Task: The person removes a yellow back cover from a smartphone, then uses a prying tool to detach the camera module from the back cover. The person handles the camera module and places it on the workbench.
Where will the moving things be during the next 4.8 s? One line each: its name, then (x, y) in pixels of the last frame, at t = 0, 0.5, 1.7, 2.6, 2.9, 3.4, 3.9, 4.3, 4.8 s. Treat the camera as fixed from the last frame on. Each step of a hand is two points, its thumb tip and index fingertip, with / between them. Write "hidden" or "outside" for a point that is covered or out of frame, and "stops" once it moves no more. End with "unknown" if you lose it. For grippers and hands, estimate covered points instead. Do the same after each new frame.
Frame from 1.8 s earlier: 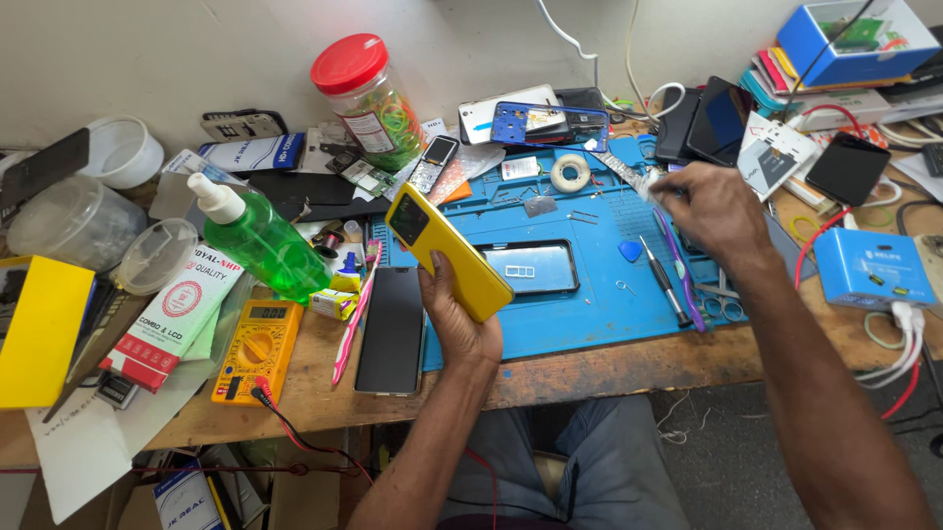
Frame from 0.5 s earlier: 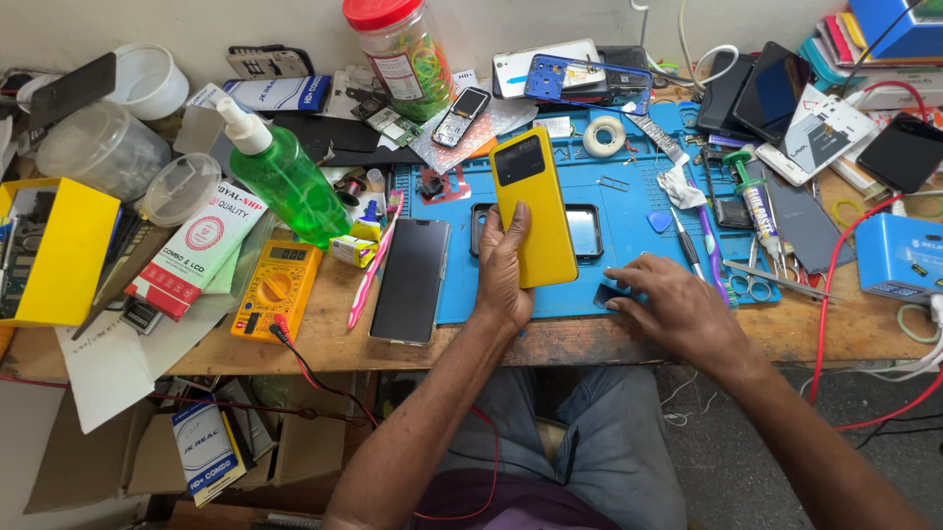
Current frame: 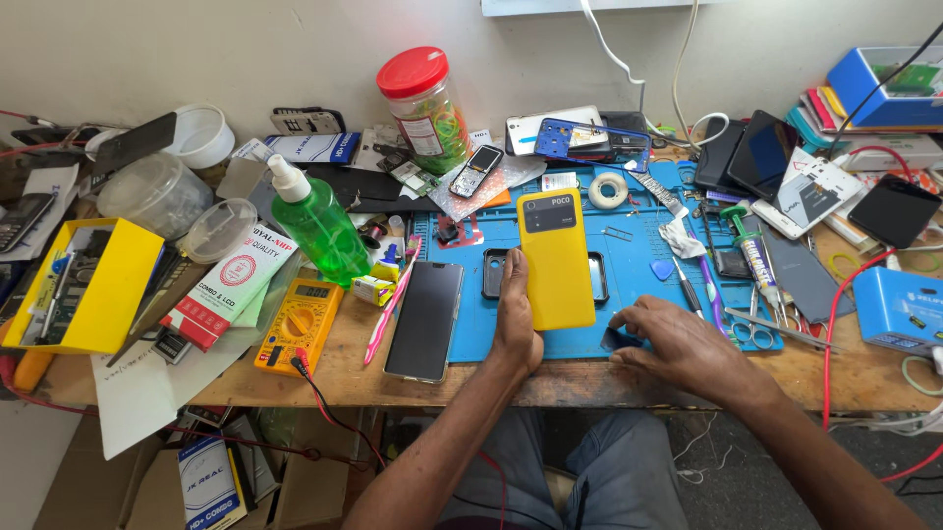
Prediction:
yellow smartphone with back cover: (556, 259) (563, 260) (561, 268) (566, 269) (578, 278) (591, 287) (594, 294) stops
small dark prying card: (617, 339) (616, 341) (637, 298) (615, 277) (635, 256) (660, 243) (666, 238) (664, 233) (648, 222)
left hand: (516, 254)/(543, 243) (518, 258)/(547, 248) (566, 271)/(553, 254) (568, 276)/(557, 258) (582, 283)/(572, 261) (595, 297)/(586, 269) (603, 303)/(592, 275) stops
right hand: (617, 359)/(613, 328) (627, 359)/(611, 334) (635, 307)/(630, 300) (607, 286)/(601, 292) (621, 266)/(615, 272) (643, 252)/(638, 257) (651, 246)/(645, 253) (652, 236)/(647, 245) (641, 230)/(641, 233)

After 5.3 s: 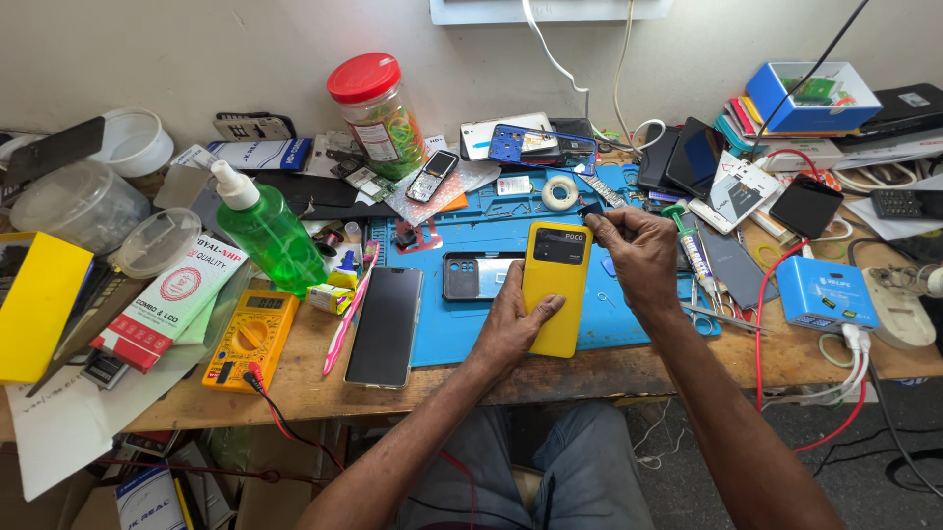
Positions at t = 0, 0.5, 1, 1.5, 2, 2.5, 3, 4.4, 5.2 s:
yellow smartphone with back cover: (556, 289) (535, 271) (539, 271) (525, 259) (520, 249) (521, 250) (521, 255) (528, 253) (516, 260)
small dark prying card: (592, 211) (578, 247) (585, 242) (570, 281) (575, 310) (569, 317) (561, 329) (554, 340) (582, 302)
left hand: (562, 295)/(547, 269) (542, 272)/(530, 250) (545, 276)/(534, 254) (530, 261)/(518, 247) (508, 253)/(526, 228) (464, 242)/(546, 234) (465, 250)/(536, 234) (485, 254)/(550, 234) (465, 254)/(531, 231)
right hand: (588, 219)/(589, 224) (574, 252)/(571, 259) (582, 251)/(579, 256) (570, 292)/(565, 293) (569, 310)/(563, 315) (567, 310)/(560, 323) (557, 320)/(552, 329) (562, 317)/(552, 332) (580, 305)/(576, 298)

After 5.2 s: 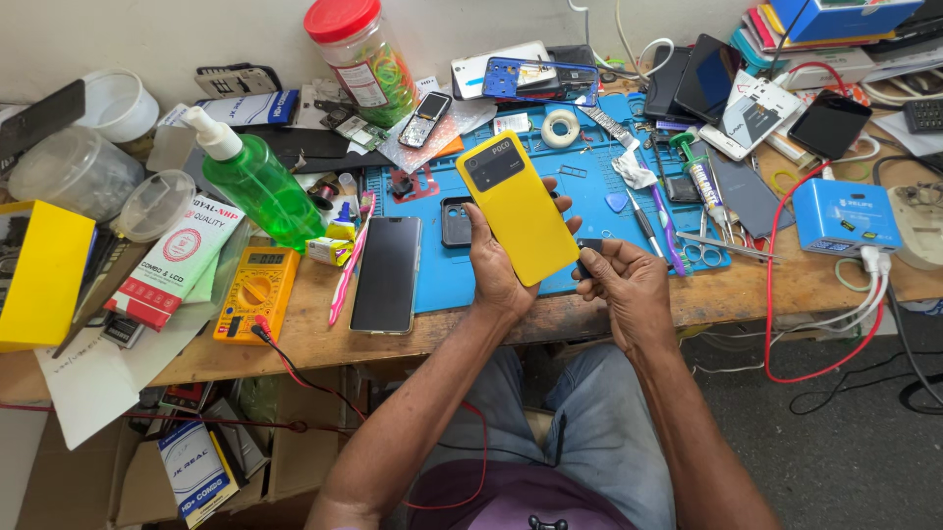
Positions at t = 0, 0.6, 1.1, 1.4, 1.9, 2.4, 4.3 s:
yellow smartphone with back cover: (517, 208) (536, 212) (541, 212) (541, 215) (542, 214) (569, 234) (540, 237)
small dark prying card: (588, 250) (571, 290) (558, 302) (553, 304) (557, 302) hidden hidden
left hand: (462, 203)/(532, 176) (474, 208)/(554, 186) (487, 212)/(557, 190) (483, 208)/(560, 195) (482, 202)/(554, 178) (517, 208)/(567, 199) (476, 185)/(533, 169)
right hand: (586, 253)/(582, 247) (571, 263)/(561, 265) (559, 277)/(551, 281) (557, 278)/(550, 288) (566, 282)/(558, 280) (579, 219)/(570, 214) (491, 452)/(495, 456)

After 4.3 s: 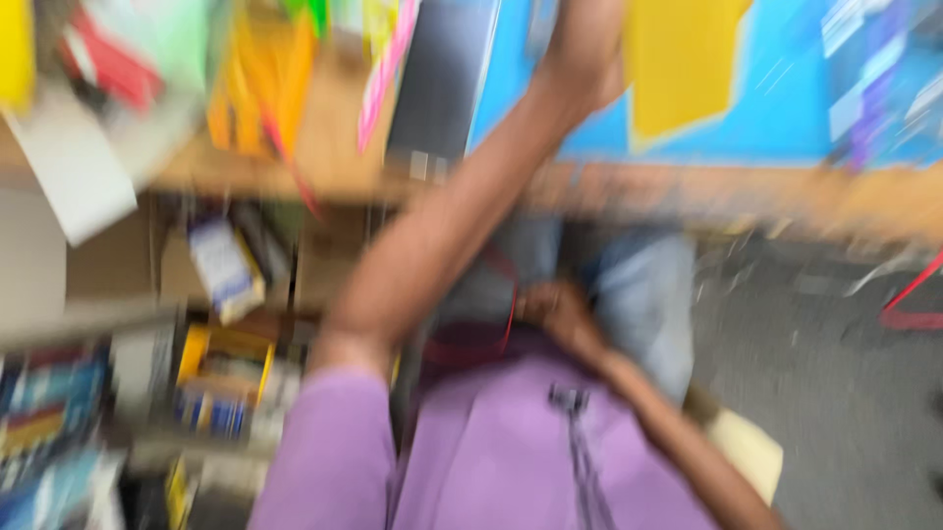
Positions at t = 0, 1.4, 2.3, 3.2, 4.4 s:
yellow smartphone with back cover: (681, 52) (727, 11) (742, 22) (740, 36) (736, 61)
right hand: (521, 309)/(524, 312) outside outside outside outside

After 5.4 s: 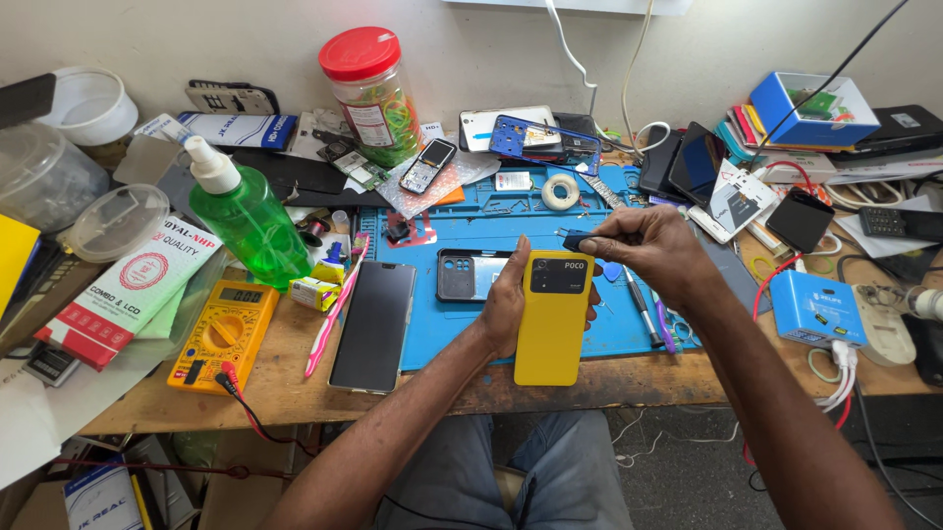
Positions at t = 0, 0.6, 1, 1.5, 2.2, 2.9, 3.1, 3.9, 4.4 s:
small dark prying card: (576, 243) (572, 239) (542, 243) (550, 239) (594, 231) (580, 239) (570, 239) (555, 243) (615, 215)
left hand: (520, 238)/(596, 267) (516, 241)/(586, 268) (519, 241)/(586, 278) (523, 244)/(589, 279) (524, 245)/(596, 272) (529, 244)/(601, 279) (529, 246)/(595, 283) (534, 247)/(597, 289) (518, 239)/(592, 264)
right hand: (587, 250)/(584, 247) (575, 249)/(572, 243) (550, 252)/(548, 245) (559, 247)/(556, 245) (591, 248)/(584, 248) (574, 256)/(580, 261) (567, 256)/(575, 262) (554, 257)/(562, 264) (603, 234)/(601, 223)

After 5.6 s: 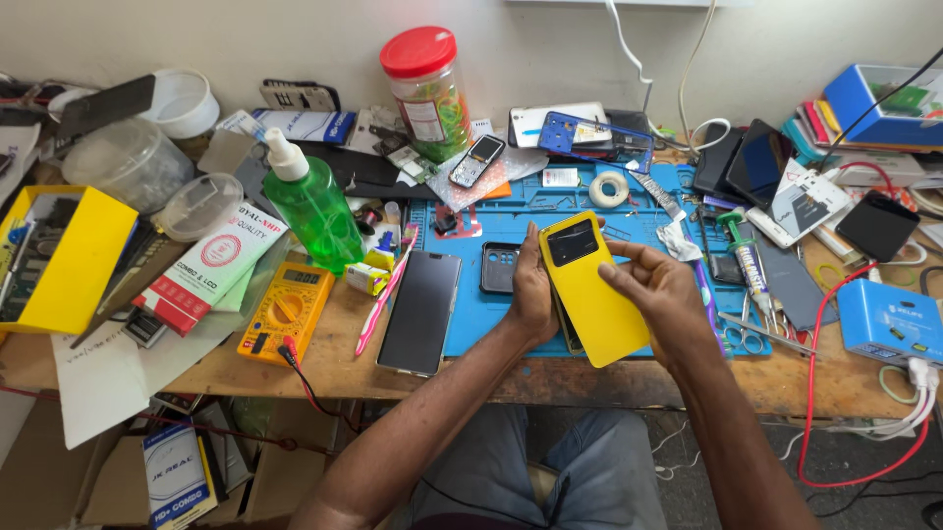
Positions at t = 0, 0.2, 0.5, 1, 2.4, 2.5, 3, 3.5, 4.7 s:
left hand: (527, 224)/(593, 221) (526, 224)/(593, 220) (528, 229)/(593, 224) (525, 228)/(593, 226) (536, 225)/(587, 229) (537, 226)/(586, 230) (554, 241)/(582, 211) (565, 279)/(583, 209) (555, 260)/(575, 210)
right hand: (606, 272)/(604, 250) (607, 249)/(598, 246) (603, 243)/(598, 251) (601, 242)/(597, 251) (556, 299)/(602, 215) (563, 299)/(600, 217) (575, 286)/(600, 223) (581, 293)/(604, 231) (571, 289)/(605, 232)

